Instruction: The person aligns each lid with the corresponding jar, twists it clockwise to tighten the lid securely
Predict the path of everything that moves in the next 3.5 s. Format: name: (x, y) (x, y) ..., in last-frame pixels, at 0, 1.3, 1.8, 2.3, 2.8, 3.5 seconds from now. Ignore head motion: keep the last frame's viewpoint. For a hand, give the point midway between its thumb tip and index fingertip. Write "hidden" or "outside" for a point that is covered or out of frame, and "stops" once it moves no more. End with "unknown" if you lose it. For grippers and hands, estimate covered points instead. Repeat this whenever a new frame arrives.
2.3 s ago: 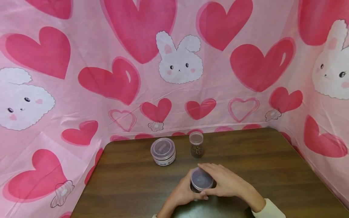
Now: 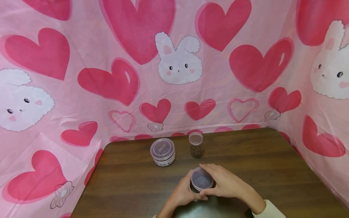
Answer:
translucent purple round lid: (202, 179) (202, 180) (203, 178) (211, 168) (224, 153) (230, 142)
clear jar with dark contents: (201, 185) (201, 186) (202, 184) (210, 174) (222, 158) (228, 147)
left hand: (205, 185) (205, 187) (206, 186) (213, 175) (223, 160) (229, 149)
right hand: (200, 181) (202, 183) (203, 181) (212, 170) (226, 155) (232, 144)

